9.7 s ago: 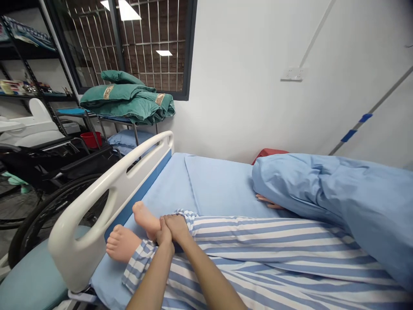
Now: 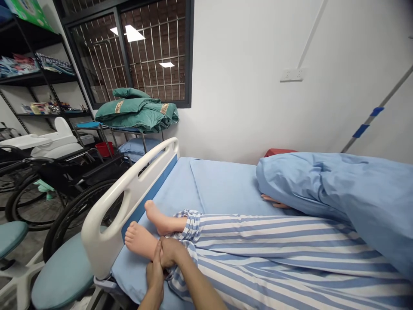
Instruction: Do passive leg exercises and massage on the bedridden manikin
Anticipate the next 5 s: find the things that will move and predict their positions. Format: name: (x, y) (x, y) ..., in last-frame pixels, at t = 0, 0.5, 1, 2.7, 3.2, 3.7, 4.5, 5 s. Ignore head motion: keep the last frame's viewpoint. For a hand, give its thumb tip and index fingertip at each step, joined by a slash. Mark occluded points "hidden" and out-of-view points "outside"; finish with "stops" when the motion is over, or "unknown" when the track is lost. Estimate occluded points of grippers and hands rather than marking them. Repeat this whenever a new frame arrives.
manikin's left foot: hidden (141, 239) (150, 250) (145, 242) stops

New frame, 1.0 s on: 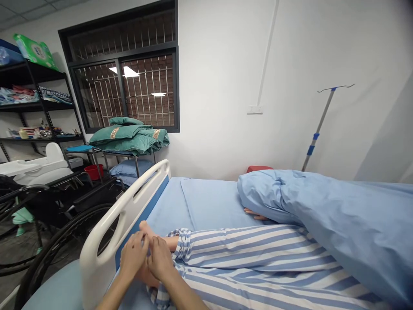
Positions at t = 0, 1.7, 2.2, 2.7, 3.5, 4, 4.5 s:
manikin's left foot: (145, 272) (140, 264) stops
left hand: (145, 239)/(147, 236) (148, 223)/(145, 225) (150, 224)/(148, 223) (146, 224)/(148, 222) stops

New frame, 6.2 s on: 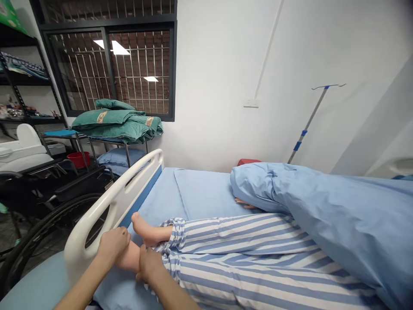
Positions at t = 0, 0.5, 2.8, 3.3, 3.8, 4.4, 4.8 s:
manikin's right foot: (146, 232) (146, 232) (146, 232) (142, 224) stops
manikin's left foot: (129, 255) (133, 257) (130, 251) (128, 246) stops
left hand: (127, 232)/(124, 235) (134, 230)/(129, 235) (119, 231)/(125, 238) (128, 240)/(130, 238) (145, 232)/(143, 237) (121, 242)/(121, 240) (125, 242)/(126, 237)
right hand: (138, 282)/(142, 250) (138, 279)/(146, 249) (142, 254)/(146, 245) unknown

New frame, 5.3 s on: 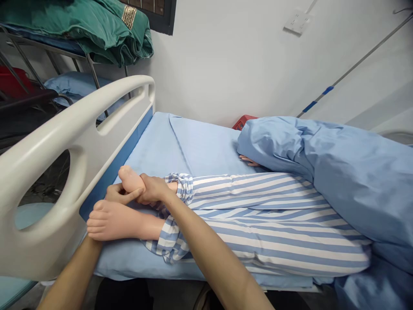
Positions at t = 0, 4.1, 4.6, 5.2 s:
manikin's right foot: (132, 181) (138, 187) stops
right hand: (138, 201)/(140, 184) (132, 245)/(134, 214) (133, 244)/(134, 213) (125, 245)/(133, 215)

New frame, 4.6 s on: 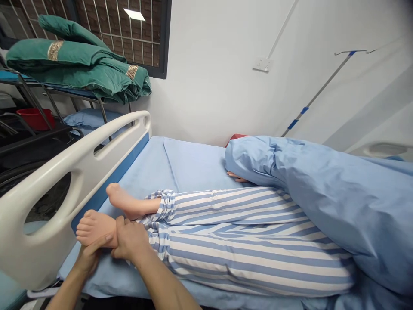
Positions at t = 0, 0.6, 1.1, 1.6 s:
manikin's left foot: (99, 230) (101, 231) (98, 243) (98, 243)
right hand: (114, 255)/(119, 226) (106, 254)/(117, 227) (164, 227)/(158, 219) (224, 234)/(218, 231)

